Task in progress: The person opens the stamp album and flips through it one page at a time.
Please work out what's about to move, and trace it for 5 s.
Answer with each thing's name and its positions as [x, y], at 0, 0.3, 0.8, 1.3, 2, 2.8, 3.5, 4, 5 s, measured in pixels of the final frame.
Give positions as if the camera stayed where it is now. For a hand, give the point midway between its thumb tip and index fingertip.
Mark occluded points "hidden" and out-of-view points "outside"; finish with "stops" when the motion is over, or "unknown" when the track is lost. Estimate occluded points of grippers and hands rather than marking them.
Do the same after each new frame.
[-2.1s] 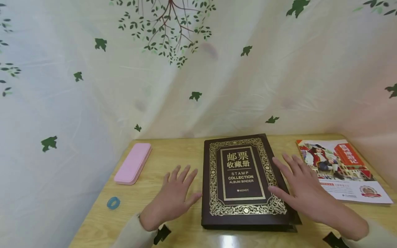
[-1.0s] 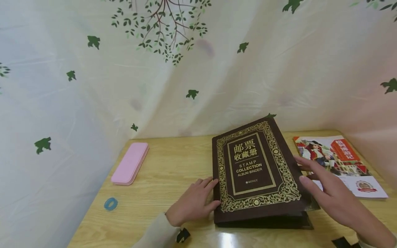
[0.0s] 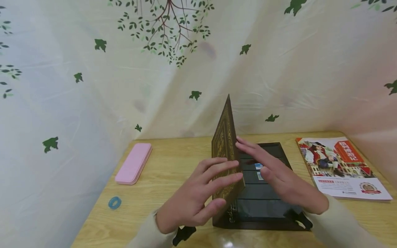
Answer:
dark brown stamp album binder: [251, 179] [247, 180] [233, 179] [219, 180] [227, 182] stops
left hand: [233, 187] [228, 188] [171, 185] [130, 185] [158, 202] [165, 207] stops
right hand: [248, 155] [239, 158] [246, 187] [264, 206] [273, 205] [285, 191] [295, 196] [296, 193] [302, 183]

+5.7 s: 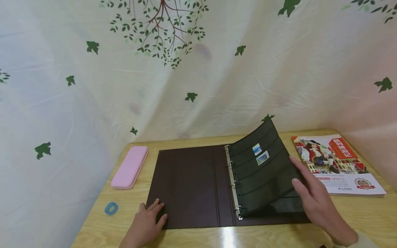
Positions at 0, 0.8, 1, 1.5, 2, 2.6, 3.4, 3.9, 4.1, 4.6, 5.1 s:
left hand: [166, 210] [167, 211] [167, 210] [165, 198] [184, 180] [202, 199] [205, 202] [202, 204] [200, 206] [200, 212] [200, 213]
right hand: [291, 167] [261, 164] [255, 166] [241, 175] [231, 186] [239, 176] [234, 180] [231, 183] [227, 186] [234, 155] [228, 153]

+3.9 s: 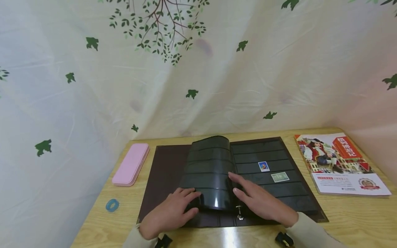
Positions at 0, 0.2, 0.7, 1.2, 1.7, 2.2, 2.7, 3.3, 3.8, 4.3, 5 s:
left hand: [201, 202] [199, 204] [199, 210] [200, 211] [196, 207] [195, 201] [197, 205] stops
right hand: [231, 182] [227, 184] [235, 154] [229, 151] [225, 158] [229, 155] [232, 155] [265, 168] [294, 197] [296, 194] [297, 186]

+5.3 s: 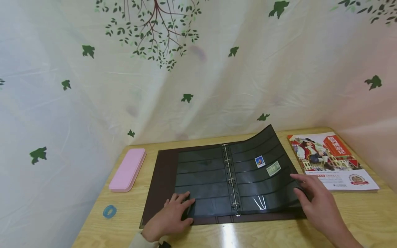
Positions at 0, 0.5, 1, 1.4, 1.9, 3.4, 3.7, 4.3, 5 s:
right hand: [293, 182] [291, 183] [282, 181] [274, 175] [260, 166] [235, 181] [232, 184] [225, 190] [230, 173]

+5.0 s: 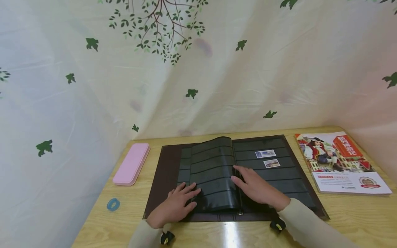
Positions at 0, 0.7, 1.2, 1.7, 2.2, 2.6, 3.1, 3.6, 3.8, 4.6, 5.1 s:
right hand: [233, 172] [235, 172] [233, 175] [233, 176] [231, 178] [247, 174] [290, 169] [290, 169] [292, 166] [287, 154] [276, 148]

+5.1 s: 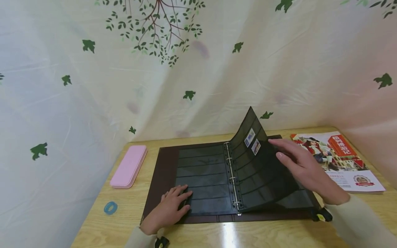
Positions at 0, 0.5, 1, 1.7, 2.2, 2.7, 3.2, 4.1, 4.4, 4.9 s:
right hand: [273, 148] [260, 145] [244, 146] [225, 169] [222, 180] [218, 187] [233, 173] [233, 173] [231, 174] [226, 179]

